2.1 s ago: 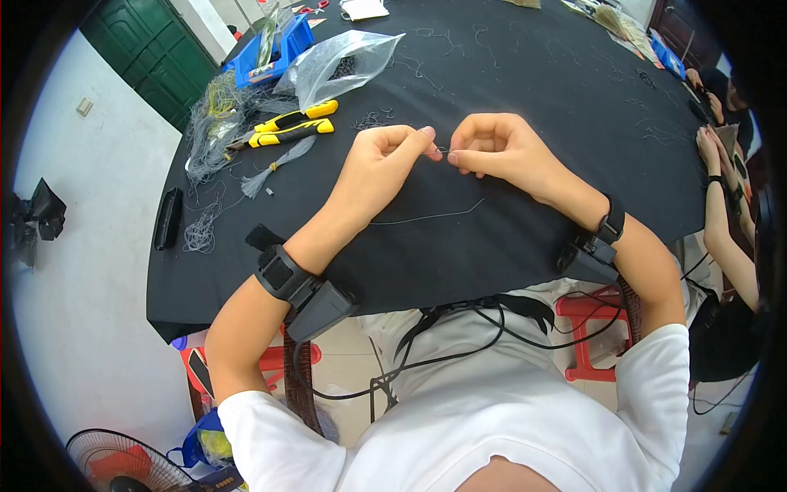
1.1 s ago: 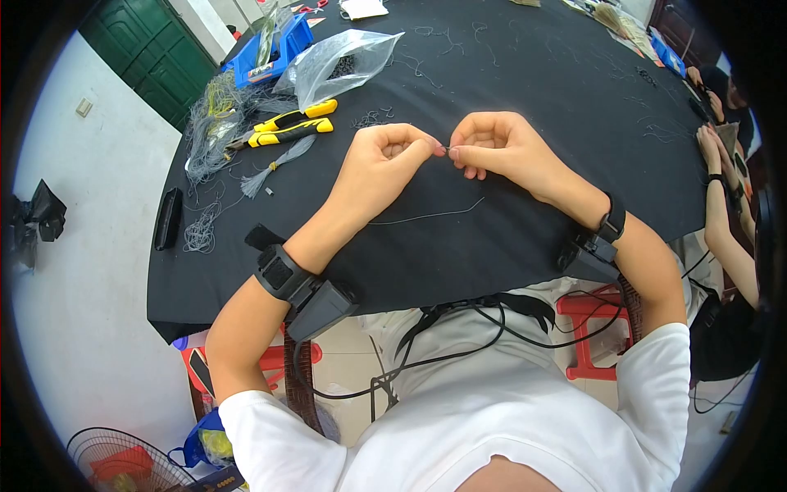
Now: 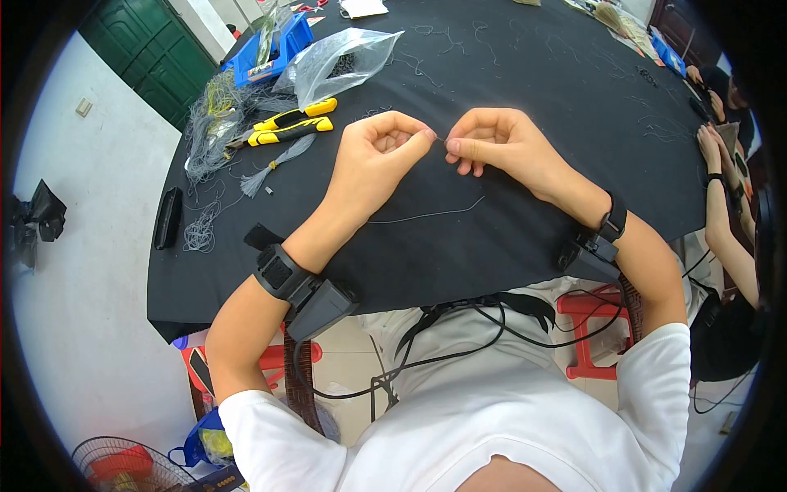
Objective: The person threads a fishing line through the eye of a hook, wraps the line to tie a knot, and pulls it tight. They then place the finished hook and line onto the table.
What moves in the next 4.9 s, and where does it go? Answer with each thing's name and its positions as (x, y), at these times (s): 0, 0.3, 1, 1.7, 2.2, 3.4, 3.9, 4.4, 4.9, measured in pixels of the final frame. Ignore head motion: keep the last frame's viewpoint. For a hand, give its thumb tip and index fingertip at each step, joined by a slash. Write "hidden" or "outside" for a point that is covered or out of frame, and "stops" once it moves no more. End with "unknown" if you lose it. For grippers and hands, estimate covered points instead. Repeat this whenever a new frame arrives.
small dark fishing hook: (444, 143) (443, 144) (445, 141) (476, 177) (473, 162) (439, 134) (435, 131) (440, 140) (443, 151)
thin grey fishing line: (400, 220) (400, 220) (400, 220) (427, 216) (454, 201) (442, 175) (441, 174) (446, 198) (455, 216)
left hand: (430, 134)/(429, 137) (425, 135)/(427, 136) (425, 134)/(425, 137) (459, 163)/(459, 152) (460, 161)/(458, 155) (419, 128)/(420, 117) (415, 123)/(417, 117) (428, 128)/(424, 125) (434, 137)/(432, 136)
right hand: (454, 144)/(449, 148) (456, 145)/(449, 149) (455, 140)/(447, 147) (451, 163)/(425, 165) (472, 114)/(452, 116) (461, 135)/(455, 139) (459, 142)/(453, 144) (457, 147)/(449, 145) (454, 159)/(448, 155)

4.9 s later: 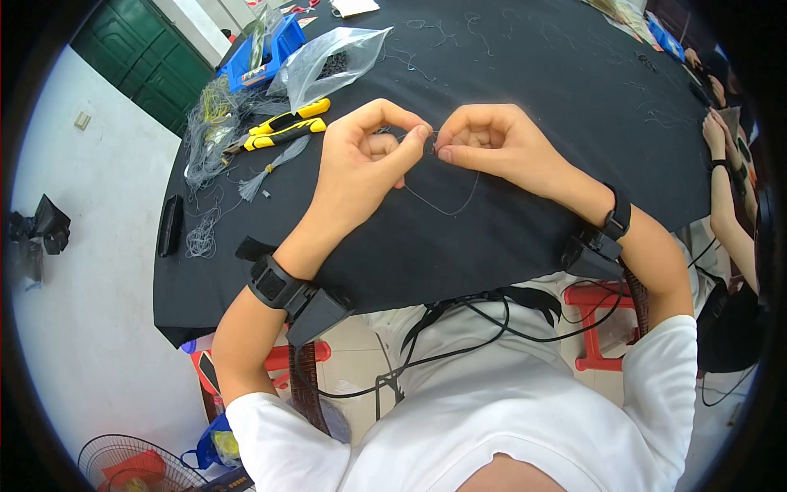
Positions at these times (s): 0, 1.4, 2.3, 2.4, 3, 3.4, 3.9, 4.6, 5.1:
thin grey fishing line: (449, 213) (429, 181) (433, 161) (435, 160) (435, 162) (444, 155) (433, 186) (441, 164) (439, 162)
right hand: (446, 155)/(440, 150) (446, 157)/(444, 155) (446, 157)/(443, 158) (446, 156)/(444, 158) (447, 157)/(445, 159) (450, 137)/(448, 142) (440, 169)/(445, 171) (452, 136)/(451, 143) (456, 129)/(453, 135)

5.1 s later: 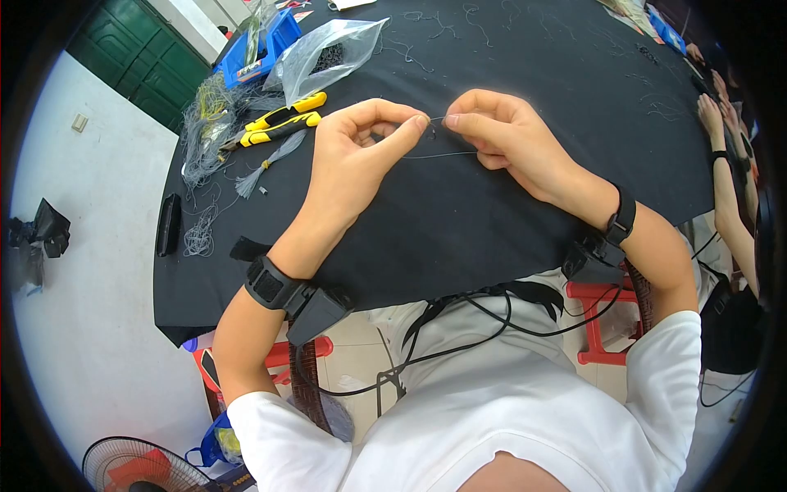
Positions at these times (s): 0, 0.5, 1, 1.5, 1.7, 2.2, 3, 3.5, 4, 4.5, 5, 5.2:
small dark fishing hook: (433, 132) (434, 134) (450, 140) (418, 117) (424, 117) (430, 123) (423, 122) (431, 128) (451, 139) (448, 129) (432, 122) (435, 124)
thin grey fishing line: (438, 155) (412, 186) (416, 196) (417, 143) (425, 153) (421, 167) (426, 166) (434, 159) (436, 197) (415, 223) (429, 127) (428, 151)
left hand: (417, 126)/(420, 122) (422, 120)/(429, 120) (434, 124)/(442, 126) (406, 109)/(407, 105) (411, 113)/(412, 110) (414, 112)/(414, 113) (411, 111)/(412, 109) (422, 117)/(421, 115) (433, 128)/(437, 118) (431, 113)/(434, 109) (414, 112)/(412, 109) (416, 115)/(415, 109)
right hand: (454, 121)/(451, 127) (438, 164)/(440, 167) (436, 172)/(436, 176) (446, 130)/(443, 131) (451, 122)/(448, 120) (446, 142)/(449, 141) (453, 133)/(451, 127) (463, 109)/(459, 111) (455, 124)/(450, 130) (440, 154)/(450, 162) (442, 147)/(449, 150) (448, 145)/(454, 144)

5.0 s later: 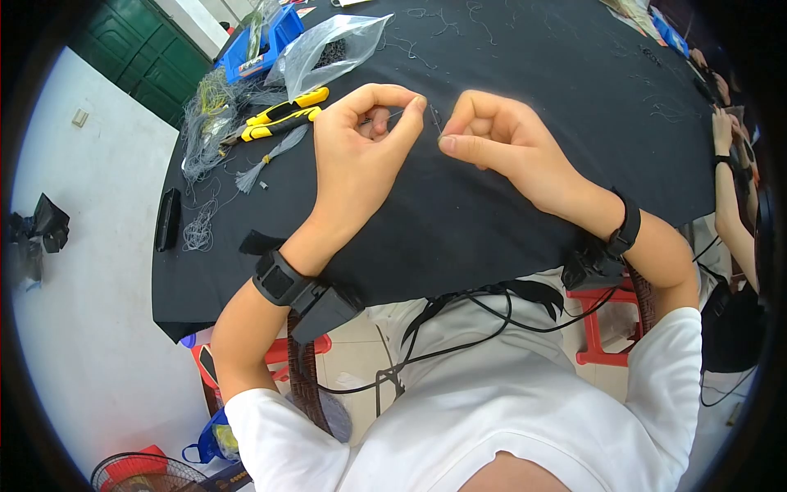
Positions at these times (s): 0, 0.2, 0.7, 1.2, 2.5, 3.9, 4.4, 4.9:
small dark fishing hook: (437, 118) (439, 120) (445, 128) (461, 142) (456, 132) (456, 126) (480, 148) (439, 111)
thin grey fishing line: (433, 123) (432, 147) (462, 154) (473, 148) (462, 132) (459, 136) (473, 131) (433, 130)
left hand: (419, 108)/(417, 105) (420, 111)/(419, 104) (433, 117)/(432, 111) (448, 129)/(448, 126) (438, 124)/(435, 121) (438, 125)/(437, 119) (453, 139)/(458, 129) (418, 108)/(419, 100)
right hand: (446, 143)/(453, 146) (453, 141)/(459, 140) (457, 117)/(450, 114) (468, 95)/(464, 92) (468, 116)/(463, 103) (472, 123)/(470, 104) (466, 103)/(464, 97) (446, 155)/(448, 148)

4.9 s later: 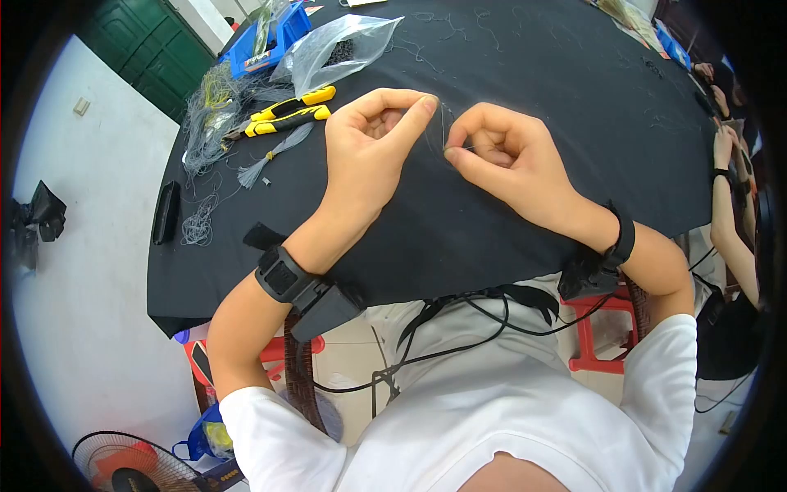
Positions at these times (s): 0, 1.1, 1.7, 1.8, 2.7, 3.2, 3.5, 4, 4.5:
small dark fishing hook: (449, 114) (452, 111) (469, 138) (471, 142) (448, 108) (467, 135) (477, 151) hidden hidden
thin grey fishing line: (443, 133) (442, 127) (463, 161) (482, 153) (439, 129) (462, 143) (490, 139) hidden hidden
left hand: (429, 111)/(429, 103) (430, 103)/(439, 101) (452, 130)/(450, 128) (453, 138)/(453, 130) (428, 100)/(435, 96) (444, 128)/(446, 121) (461, 139)/(463, 131) (442, 110)/(449, 107) (445, 109)/(452, 117)
right hand: (455, 158)/(457, 152) (454, 138)/(455, 143) (465, 137)/(464, 127) (475, 116)/(476, 110) (453, 145)/(455, 142) (469, 131)/(468, 119) (482, 90)/(482, 90) (447, 151)/(444, 151) (445, 163)/(452, 164)

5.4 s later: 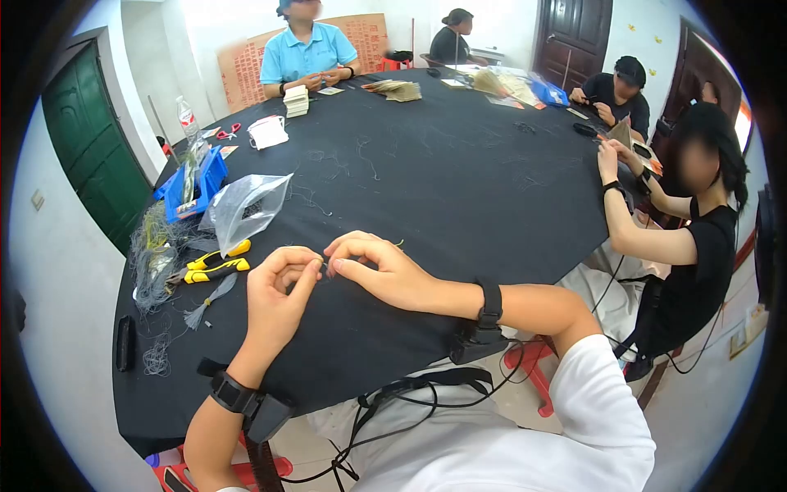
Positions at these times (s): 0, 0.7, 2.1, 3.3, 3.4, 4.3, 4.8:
thin grey fishing line: (326, 267) (327, 276) (255, 264) (318, 301) (319, 306) (335, 299) (320, 281)
left hand: (317, 265)/(318, 259) (319, 270)/(318, 262) (188, 233)/(184, 231) (316, 274)/(318, 263) (321, 277)/(325, 266) (328, 283)/(330, 264) (305, 263)/(310, 260)
right hand: (338, 268)/(332, 268) (333, 282)/(336, 283) (339, 296)/(342, 301) (338, 277)/(324, 265) (339, 282)/(326, 273) (345, 272)/(342, 272) (343, 277)/(340, 276)

